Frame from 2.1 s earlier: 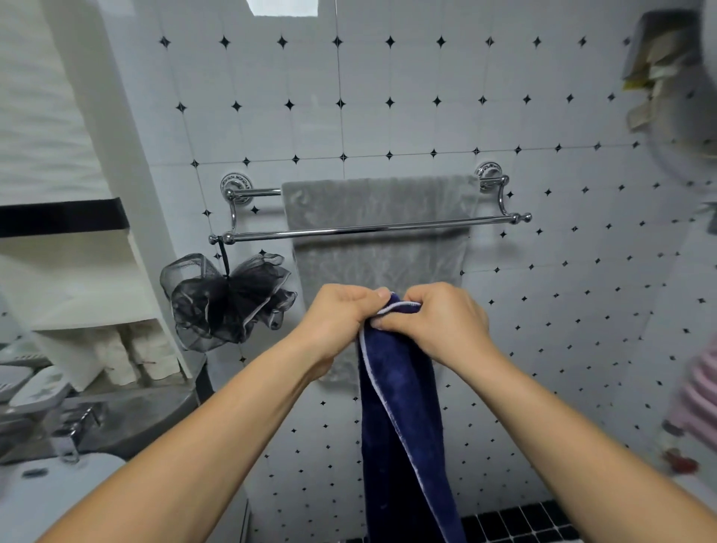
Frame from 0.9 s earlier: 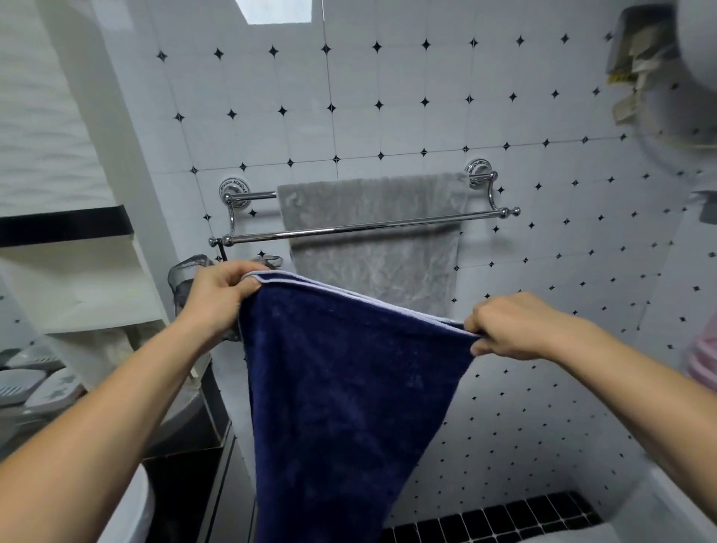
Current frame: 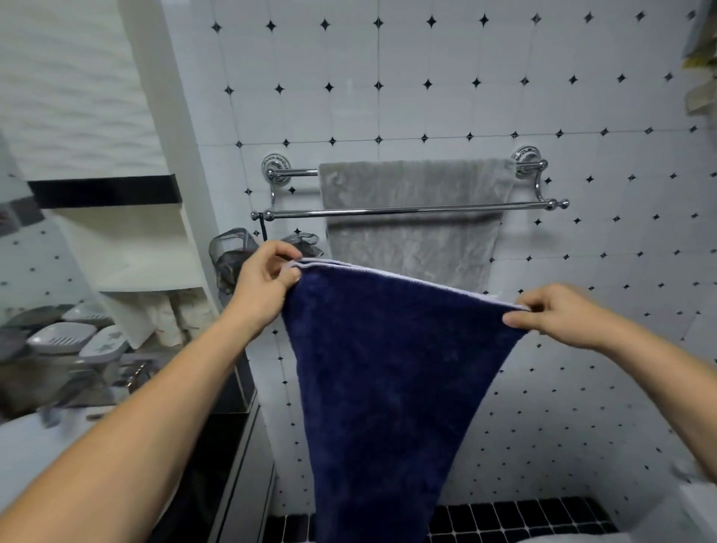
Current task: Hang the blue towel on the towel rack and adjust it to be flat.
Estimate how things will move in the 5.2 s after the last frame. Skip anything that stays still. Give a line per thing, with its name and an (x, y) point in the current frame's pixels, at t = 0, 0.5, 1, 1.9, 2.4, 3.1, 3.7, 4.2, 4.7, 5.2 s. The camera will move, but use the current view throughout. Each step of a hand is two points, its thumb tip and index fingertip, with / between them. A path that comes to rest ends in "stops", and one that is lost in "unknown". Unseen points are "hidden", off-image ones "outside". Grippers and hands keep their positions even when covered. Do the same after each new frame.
blue towel: (387, 403) (380, 426) (381, 416) (385, 455) (380, 430) (393, 401) (403, 394) (396, 405) (399, 415) (434, 360)
left hand: (294, 271)/(300, 261) (279, 283)/(291, 276) (274, 282)/(284, 278) (268, 329)/(275, 330) (283, 321)/(292, 323) (290, 298)/(298, 299) (299, 254)/(305, 258) (299, 255)/(302, 262) (296, 261)/(299, 269) (341, 271)/(344, 267)
right hand: (501, 321)/(529, 331) (471, 301)/(493, 310) (480, 299)/(498, 311) (479, 327)/(499, 335) (491, 337)/(510, 346) (510, 301)/(512, 305) (529, 283)/(524, 266) (536, 288)/(533, 274) (534, 291)/(533, 279) (532, 270)/(530, 270)

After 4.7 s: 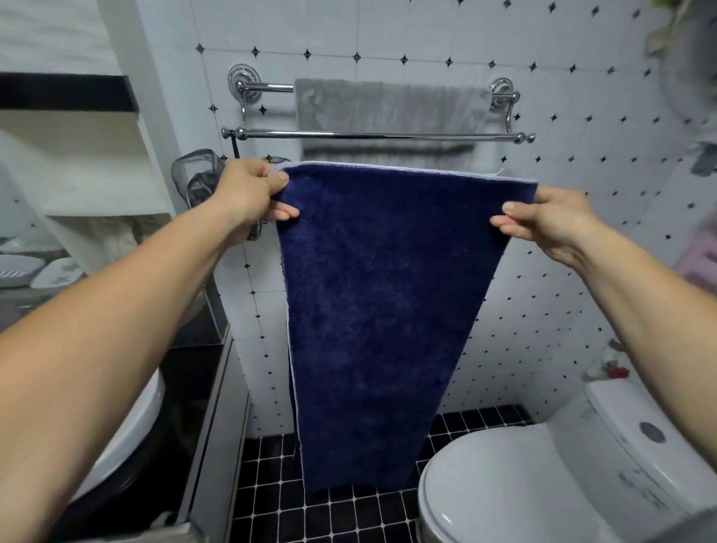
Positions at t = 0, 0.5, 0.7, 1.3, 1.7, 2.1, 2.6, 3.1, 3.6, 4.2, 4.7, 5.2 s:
blue towel: (381, 319) (410, 276) (415, 249) (409, 211) (409, 201) (408, 209) (410, 224) (404, 218) (394, 227) (398, 213) (404, 215) (402, 202)
left hand: (281, 175)/(285, 183) (323, 193)/(327, 187) (326, 171)/(326, 176) (328, 149)/(332, 132) (338, 107)/(341, 110) (346, 131)/(331, 131) (349, 125)/(335, 137) (342, 214)/(339, 216) (341, 284)/(334, 291) (349, 211)/(342, 205) (334, 179)/(335, 174) (334, 135)/(331, 136)
right hand: (503, 208)/(502, 199) (500, 197)/(497, 197) (493, 182)/(492, 185) (479, 153)/(483, 138) (477, 113)/(476, 117) (475, 131)/(482, 135) (476, 133)/(484, 144) (475, 216)/(471, 218) (460, 281)/(454, 283) (458, 191)/(460, 187) (474, 177)/(470, 179) (474, 130)/(480, 136)

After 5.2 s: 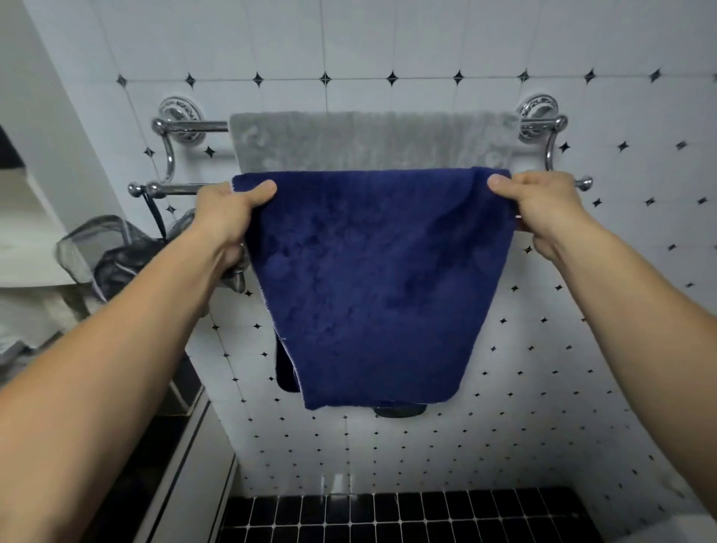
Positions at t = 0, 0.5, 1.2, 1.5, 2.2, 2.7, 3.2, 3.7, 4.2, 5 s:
blue towel: (376, 282) (378, 291) (382, 283) (373, 294) (366, 292) (375, 293) (391, 292) (383, 294) (382, 295) (392, 300)
left hand: (277, 189)/(275, 190) (263, 177)/(263, 177) (257, 169)/(265, 176) (252, 187)/(250, 182) (264, 204)/(255, 217) (271, 192)/(259, 192) (283, 235)/(270, 227) (271, 183)/(263, 197) (268, 194)/(258, 197) (270, 216)/(265, 210)
right hand: (489, 177)/(498, 187) (493, 179)/(487, 183) (538, 185)/(541, 178) (511, 179)/(512, 179) (506, 177)/(512, 181) (518, 196)/(521, 214) (509, 213)/(509, 213) (496, 229)/(497, 223) (475, 259)/(480, 247) (514, 180)/(529, 190)

